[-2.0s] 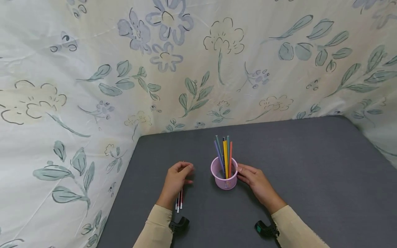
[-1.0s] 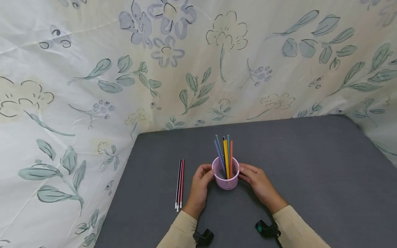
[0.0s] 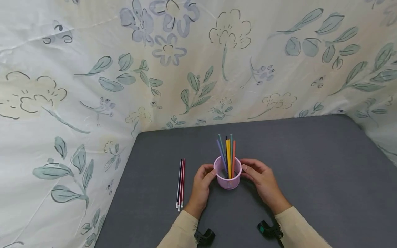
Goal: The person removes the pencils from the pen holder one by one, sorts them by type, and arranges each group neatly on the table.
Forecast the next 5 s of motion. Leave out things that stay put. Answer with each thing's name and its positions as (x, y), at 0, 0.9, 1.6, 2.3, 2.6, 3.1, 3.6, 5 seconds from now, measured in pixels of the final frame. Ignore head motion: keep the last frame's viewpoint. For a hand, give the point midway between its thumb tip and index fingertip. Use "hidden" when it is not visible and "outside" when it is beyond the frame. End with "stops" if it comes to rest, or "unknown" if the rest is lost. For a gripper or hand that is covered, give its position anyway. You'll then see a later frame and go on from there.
orange pencil: (234, 158) (234, 160) (235, 158) (241, 154) (245, 152) (252, 149) (256, 148) (265, 164)
right hand: (243, 164) (236, 154) (237, 152) (247, 145) (251, 142) (260, 139) (265, 136) (269, 150)

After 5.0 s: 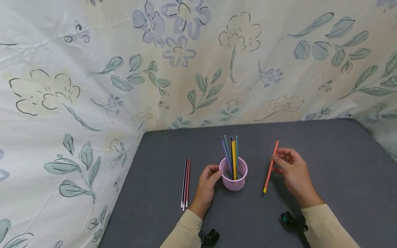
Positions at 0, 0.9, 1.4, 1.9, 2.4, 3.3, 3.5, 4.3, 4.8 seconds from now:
orange pencil: (271, 167) (275, 179) (279, 182) (279, 180) (278, 174) stops
right hand: (276, 153) (277, 162) (278, 164) (279, 165) (281, 163) (279, 163) (278, 162) (249, 172) (248, 171)

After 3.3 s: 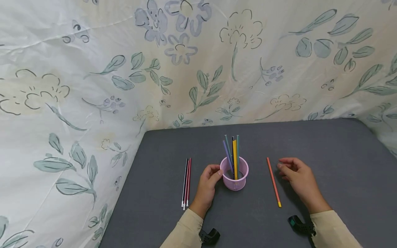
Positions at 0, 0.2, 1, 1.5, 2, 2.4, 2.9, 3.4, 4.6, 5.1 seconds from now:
teal striped pencil: (229, 152) (229, 152) (229, 152) (229, 152) (229, 152) (229, 152) (229, 152) (229, 152) (225, 139) (221, 135)
left hand: (224, 170) (224, 170) (223, 170) (223, 169) (223, 168) (223, 159) (226, 145) (230, 146) (223, 128) (218, 123)
right hand: (280, 162) (280, 162) (250, 171) stops

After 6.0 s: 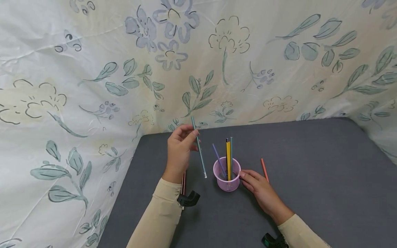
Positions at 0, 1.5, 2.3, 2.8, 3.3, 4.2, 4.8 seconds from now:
teal striped pencil: (199, 147) (173, 177) (178, 185) stops
left hand: (197, 130) (173, 161) (176, 170) (178, 166) (189, 163) (208, 151) (227, 150)

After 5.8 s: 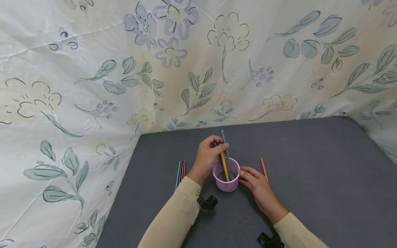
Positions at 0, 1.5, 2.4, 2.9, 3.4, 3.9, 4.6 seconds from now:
teal striped pencil: (226, 150) (206, 136) (196, 150) (190, 157) (184, 164) (175, 174) (173, 183)
left hand: (228, 144) (204, 124) (194, 135) (188, 143) (183, 150) (175, 159) (175, 169)

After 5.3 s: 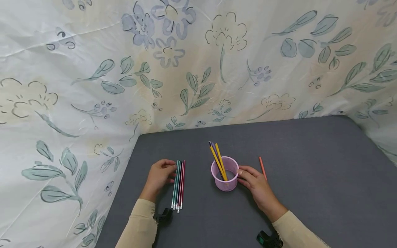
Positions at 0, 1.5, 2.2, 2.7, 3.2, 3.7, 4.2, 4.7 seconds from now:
teal striped pencil: (175, 184) (177, 173) (177, 173) (177, 173) hidden hidden hidden hidden
dark blue striped pencil: (216, 159) (216, 159) (216, 158) (214, 158) (209, 155) (205, 149) (203, 155) (199, 159)
left hand: (177, 166) (216, 155) (217, 153) (213, 151) (207, 145) (202, 138) (198, 141) (194, 145)

